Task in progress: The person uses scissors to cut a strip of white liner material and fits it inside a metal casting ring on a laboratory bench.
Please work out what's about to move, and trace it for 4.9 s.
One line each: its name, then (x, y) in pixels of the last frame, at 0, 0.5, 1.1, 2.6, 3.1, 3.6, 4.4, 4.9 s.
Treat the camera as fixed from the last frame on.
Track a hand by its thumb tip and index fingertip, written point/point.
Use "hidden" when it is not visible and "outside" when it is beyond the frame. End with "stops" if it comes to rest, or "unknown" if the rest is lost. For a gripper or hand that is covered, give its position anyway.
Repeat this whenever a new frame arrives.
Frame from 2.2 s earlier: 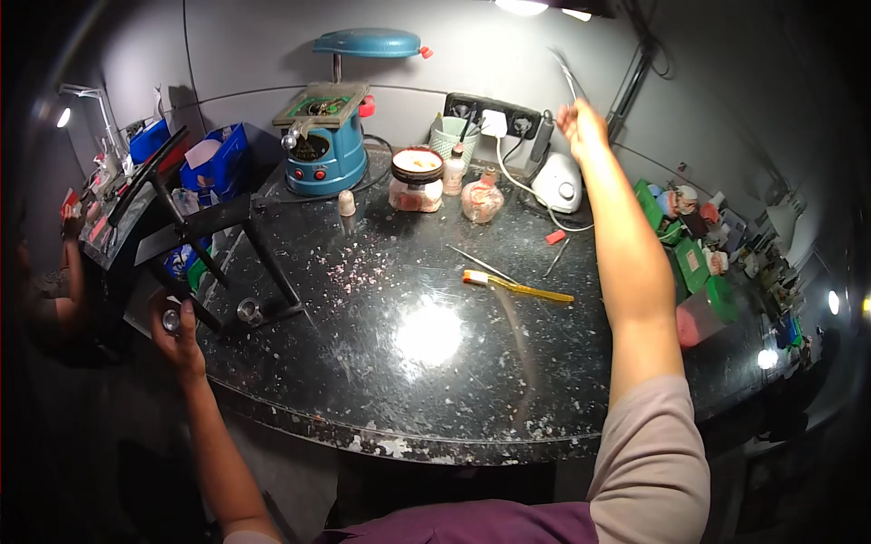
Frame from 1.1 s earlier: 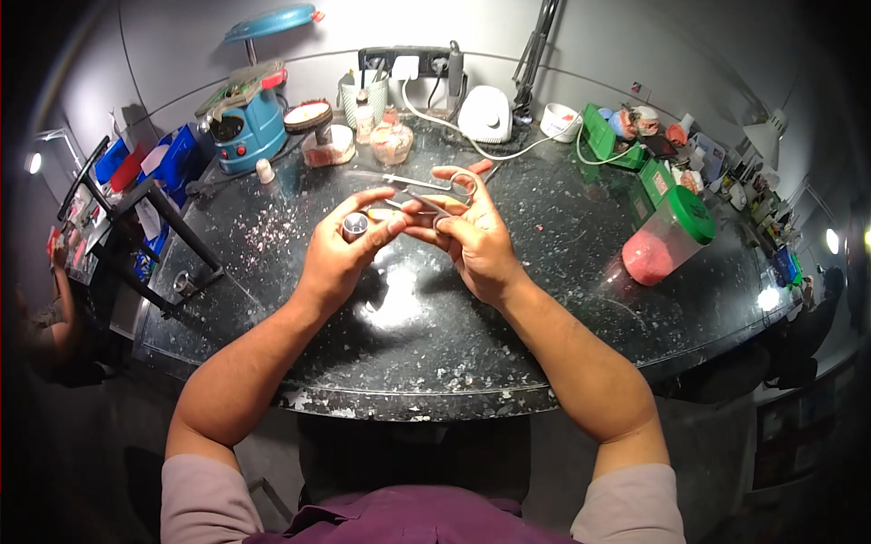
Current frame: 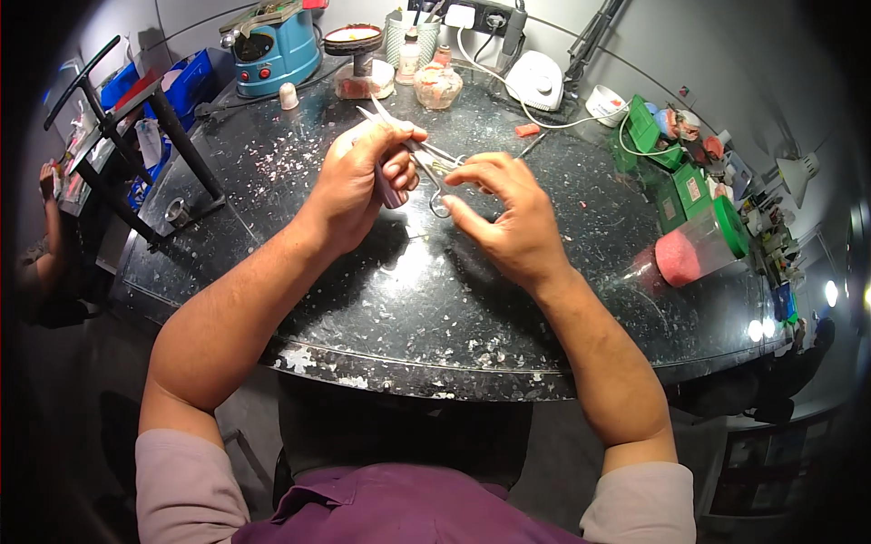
metal scissors: (415, 152) (510, 158) (464, 180) (443, 193) (440, 191) (439, 190) (462, 167) (458, 185)
silver metal tube: (388, 188) (367, 148) (390, 155) (386, 143) (398, 162) (399, 157) (401, 121) (412, 126)
left hand: (404, 119)/(422, 135) (366, 113)/(384, 125) (399, 130)/(402, 147) (408, 147)/(395, 132) (412, 170)/(401, 158) (411, 165)/(396, 153) (429, 141)/(410, 106) (420, 152)/(416, 115)
right hand: (458, 198)/(462, 171) (437, 199)/(483, 178) (433, 242)/(461, 227) (436, 254)/(471, 244) (428, 272)/(478, 237) (434, 259)/(481, 234) (447, 233)/(498, 232) (431, 273)/(476, 230)

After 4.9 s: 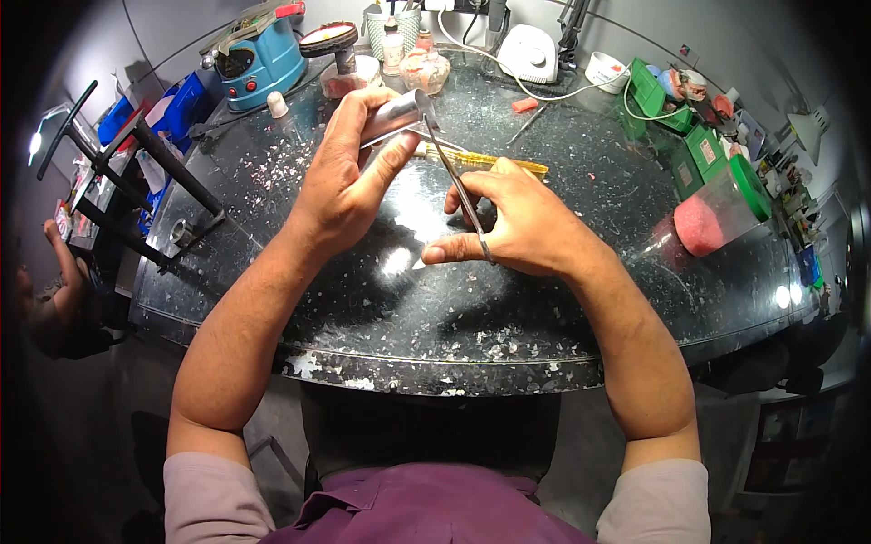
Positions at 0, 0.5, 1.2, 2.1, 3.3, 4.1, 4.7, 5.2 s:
metal scissors: (450, 170) (446, 158) (450, 165) (450, 168) (465, 187) (446, 175) (461, 171) (454, 161)
silver metal tube: (393, 116) (381, 125) (392, 119) (363, 138) (417, 156) (381, 160) (401, 136) (396, 126)
left hand: (405, 141)/(397, 104) (407, 142)/(400, 129) (397, 131)/(404, 120) (355, 100)/(391, 144) (418, 147)/(421, 178) (387, 124)/(400, 177) (418, 151)/(417, 115) (389, 120)/(403, 110)
right hand: (430, 265)/(477, 216) (438, 241)/(497, 211) (439, 257)/(485, 206) (444, 241)/(499, 217) (437, 282)/(457, 198) (427, 254)/(479, 226) (430, 250)/(477, 207) (428, 233)/(495, 219)

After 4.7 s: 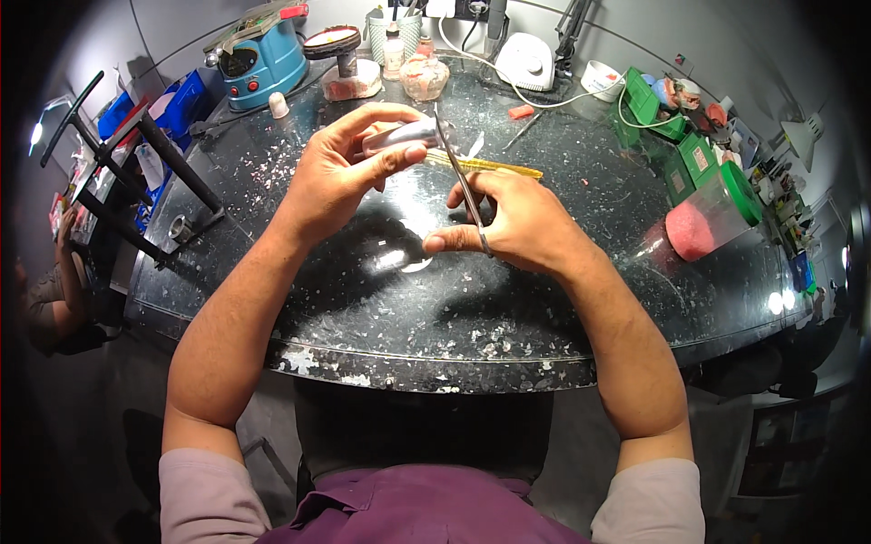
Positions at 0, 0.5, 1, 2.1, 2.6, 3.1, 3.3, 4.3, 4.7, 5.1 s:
metal scissors: (459, 174) (453, 164) (447, 168) (419, 197) (439, 188) (452, 171) (445, 165) (454, 162) (450, 175) (451, 179)
silver metal tube: (401, 139) (398, 129) (383, 128) (361, 147) (366, 135) (366, 112) (359, 111) (393, 128) (385, 136) (397, 151)
left hand: (418, 153)/(418, 118) (391, 123)/(404, 114) (410, 137)/(404, 113) (364, 125)/(375, 153) (360, 118)/(377, 124) (366, 113)/(371, 109) (356, 109)/(363, 97) (392, 133)/(402, 109) (378, 120)/(404, 124) (389, 133)/(415, 142)
right hand: (427, 250)/(474, 210) (426, 234)/(490, 222) (425, 239)/(485, 226) (423, 288)/(446, 227) (427, 269)/(464, 217) (438, 255)/(463, 245) (438, 259)/(452, 250) (431, 237)/(490, 220) (430, 252)/(484, 224) (430, 261)/(472, 225)

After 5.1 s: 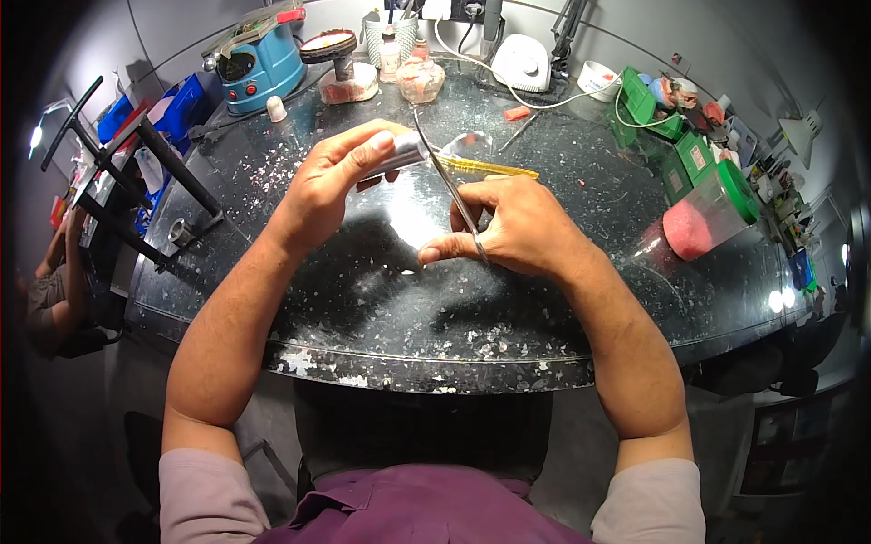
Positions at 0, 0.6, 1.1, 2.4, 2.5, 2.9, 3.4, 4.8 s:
silver metal tube: (392, 154) (388, 126) (399, 139) (393, 142) (389, 138) (382, 130) (397, 145) (399, 147)
left hand: (384, 137)/(410, 145) (401, 136)/(394, 112) (406, 145)/(409, 122) (417, 163)/(411, 130) (410, 152)/(408, 130) (403, 136)/(403, 130) (414, 164)/(413, 125) (418, 167)/(416, 128)
right hand: (426, 263)/(468, 226) (427, 247)/(482, 226) (426, 247)/(481, 226) (427, 242)/(485, 222) (429, 238)/(488, 222) (429, 235)/(489, 228) (423, 246)/(478, 223) (415, 250)/(470, 227)

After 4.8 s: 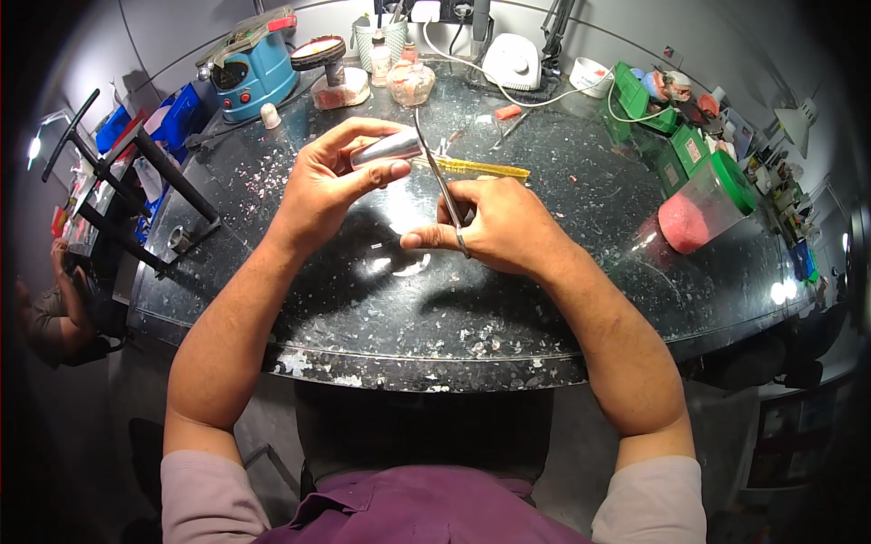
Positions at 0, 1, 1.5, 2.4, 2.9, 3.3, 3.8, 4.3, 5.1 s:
metal scissors: (440, 180) (434, 177) (432, 176) (442, 166) (433, 172) (431, 180) (424, 205) stops
silver metal tube: (386, 150) (379, 139) (382, 153) (345, 144) (330, 153) (326, 153) (325, 155) (329, 159) (345, 151)
left hand: (405, 168)/(403, 130) (400, 154)/(401, 131) (407, 169)/(409, 146) (329, 119)/(362, 138) (322, 126)/(341, 150) (316, 126)/(329, 153) (315, 125)/(331, 151) (328, 125)/(339, 153) (346, 142)/(355, 156)
right hand: (405, 250)/(462, 227) (404, 254)/(462, 221) (400, 252)/(457, 218) (419, 220)/(469, 224) (411, 236)/(461, 236) (411, 243)/(458, 237) (408, 263)/(454, 251) (408, 265)/(452, 252) (417, 256)/(458, 251)

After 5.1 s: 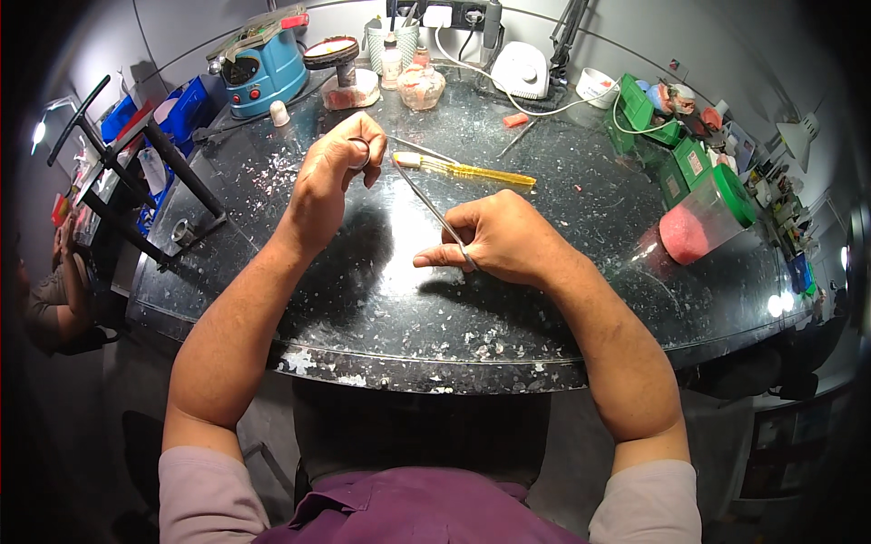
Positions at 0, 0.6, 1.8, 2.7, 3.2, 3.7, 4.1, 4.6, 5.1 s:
metal scissors: (433, 211) (439, 188) (448, 184) (451, 195) (450, 185) (448, 186) (451, 188) (451, 172) (442, 191)
silver metal tube: (358, 152) (367, 164) (382, 152) (397, 161) (387, 153) (385, 140) (398, 151) (392, 137) (382, 138)
left hand: (359, 143)/(367, 157) (370, 134)/(381, 167) (376, 115)/(384, 151) (404, 140)/(416, 146) (381, 117)/(398, 143) (394, 136)/(396, 119) (407, 154)/(412, 131) (389, 134)/(402, 122) (362, 112)/(392, 128)
right hand: (424, 259)/(465, 255) (424, 250)/(466, 239) (424, 247)/(469, 234) (418, 269)/(463, 222) (428, 245)/(490, 227) (415, 260)/(462, 227) (415, 261)/(469, 223) (428, 239)/(488, 221) (414, 263)/(463, 226)

